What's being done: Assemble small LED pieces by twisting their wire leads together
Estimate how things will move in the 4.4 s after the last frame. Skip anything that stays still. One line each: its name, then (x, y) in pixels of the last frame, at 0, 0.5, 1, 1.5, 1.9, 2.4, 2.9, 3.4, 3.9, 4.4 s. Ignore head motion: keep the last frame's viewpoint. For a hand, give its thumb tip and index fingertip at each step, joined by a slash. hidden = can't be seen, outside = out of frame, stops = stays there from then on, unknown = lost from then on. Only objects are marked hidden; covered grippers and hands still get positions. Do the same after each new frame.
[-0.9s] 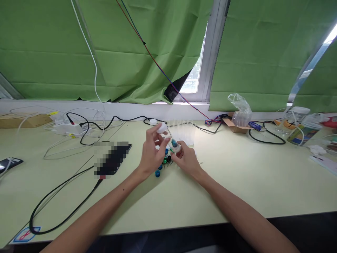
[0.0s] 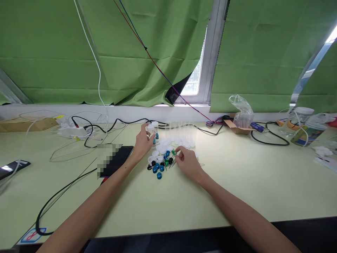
empty clear vial: hidden hidden hidden (176, 133) (169, 133) (166, 146) (164, 146) (166, 152) hidden hidden
left hand: (155, 135)/(150, 125) (154, 131)/(149, 124) (180, 132)/(181, 126) (180, 130)/(179, 133) (172, 129)/(170, 131) (168, 142)/(167, 144) (168, 144)/(167, 142) (170, 150)/(171, 153) (176, 157)/(176, 154) (179, 159)/(179, 160)
right hand: (177, 156)/(174, 154) (177, 157)/(174, 156) (177, 159)/(174, 159) (177, 160)/(173, 159) (180, 150)/(178, 146) (172, 156)/(173, 143) (190, 140)/(195, 133) (194, 142)/(197, 137) (193, 142)/(197, 136) (196, 139)/(198, 137)

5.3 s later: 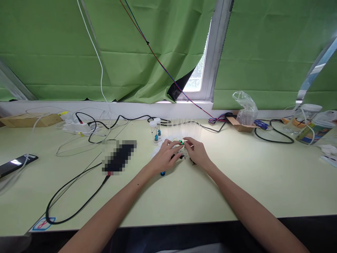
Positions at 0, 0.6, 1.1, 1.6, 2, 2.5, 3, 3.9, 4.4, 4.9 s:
clear vial with blue pieces: (155, 133) (155, 133) (155, 133) (155, 133) (155, 133) (155, 133) (156, 132) (162, 136) (171, 148) (165, 143)
white vial cap: (153, 124) (153, 124) (153, 124) (153, 124) (153, 124) (153, 124) (153, 123) (167, 126) (180, 147) (183, 140)
green LED piece with wire leads: (181, 143) (182, 144) (180, 146) (176, 146) (176, 146) (178, 149) (179, 152) (180, 155) stops
left hand: (181, 154)/(188, 149) (183, 157)/(186, 151) (178, 145)/(179, 148) (179, 147)/(178, 149) (180, 147)/(178, 150) (180, 148)/(178, 152) (156, 135)/(150, 133) (166, 139)/(165, 138) (172, 151)/(173, 147) (170, 145)/(169, 145)
right hand: (185, 143)/(182, 140) (184, 145)/(182, 141) (180, 147)/(180, 140) (179, 150)/(177, 141) (179, 150)/(178, 142) (179, 151)/(177, 144) (180, 154)/(178, 148) (179, 147)/(178, 146) (179, 144)/(184, 151) (182, 143)/(181, 136)

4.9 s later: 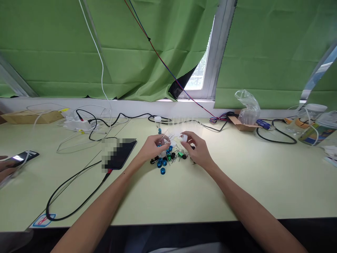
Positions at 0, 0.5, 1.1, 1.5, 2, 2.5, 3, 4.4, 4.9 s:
clear vial with blue pieces: (165, 141) (168, 140) (165, 139) (165, 139) (166, 140) (167, 142) (170, 143) (171, 145) (169, 151)
white vial cap: (184, 138) hidden hidden hidden hidden hidden hidden (178, 144) (182, 138)
left hand: (171, 143)/(169, 144) (176, 141)/(171, 144) (173, 139)/(168, 142) (173, 139)/(168, 142) (174, 140)/(169, 143) (173, 141)/(168, 143) (172, 145)/(171, 144) (182, 145)/(179, 147) (176, 139)/(179, 146)
right hand: (183, 142)/(181, 135) (180, 147)/(178, 137) (181, 156)/(176, 154) (183, 155)/(179, 156) (178, 156)/(177, 157) (178, 150)/(180, 152) (191, 132)/(191, 136) (178, 148)/(175, 142) (181, 143)/(179, 137)

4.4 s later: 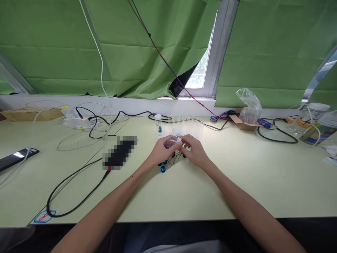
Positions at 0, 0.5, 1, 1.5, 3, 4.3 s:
clear vial with blue pieces: (172, 143) (170, 149) (168, 148) (168, 149) (172, 150) (179, 150)
white vial cap: (179, 143) (182, 137) (184, 138) (184, 140) (184, 144) hidden
left hand: (182, 143)/(179, 145) (177, 138)/(179, 144) (178, 142)/(180, 147) (178, 144)/(179, 148) (179, 147)/(177, 153) (187, 150)/(183, 156)
right hand: (178, 146)/(176, 140) (181, 141)/(180, 136) (181, 141)/(181, 143) (181, 146)/(183, 147) (181, 148)/(184, 152) (191, 136)/(188, 146)

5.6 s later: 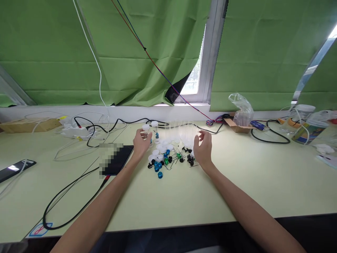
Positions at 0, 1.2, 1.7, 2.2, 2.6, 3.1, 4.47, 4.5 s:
left hand: (152, 133)/(146, 129) (150, 130)/(151, 124) (149, 130)/(151, 124) (153, 131)/(145, 122) (152, 131)/(146, 124) (175, 148)/(175, 143) (172, 148)/(173, 145) (172, 149)/(174, 147)
right hand: (198, 136)/(199, 132) (196, 137)/(199, 132) (193, 140)/(199, 132) (195, 138)/(199, 132) (191, 138)/(196, 131) (176, 151)/(176, 143) (190, 140)/(192, 135) (192, 139)/(194, 135)

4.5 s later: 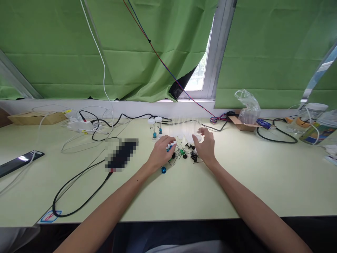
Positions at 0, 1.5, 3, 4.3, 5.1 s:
green LED piece with wire leads: (182, 152) (175, 148) (172, 138) stops
left hand: (176, 144)/(177, 143) (177, 149)/(179, 148) (174, 140)/(173, 134) (175, 141)/(173, 136) (175, 142)/(174, 137)
right hand: (195, 135)/(198, 131) (200, 133)/(207, 128) (181, 145)/(180, 144) (181, 155)/(180, 157) (178, 155)/(178, 157)

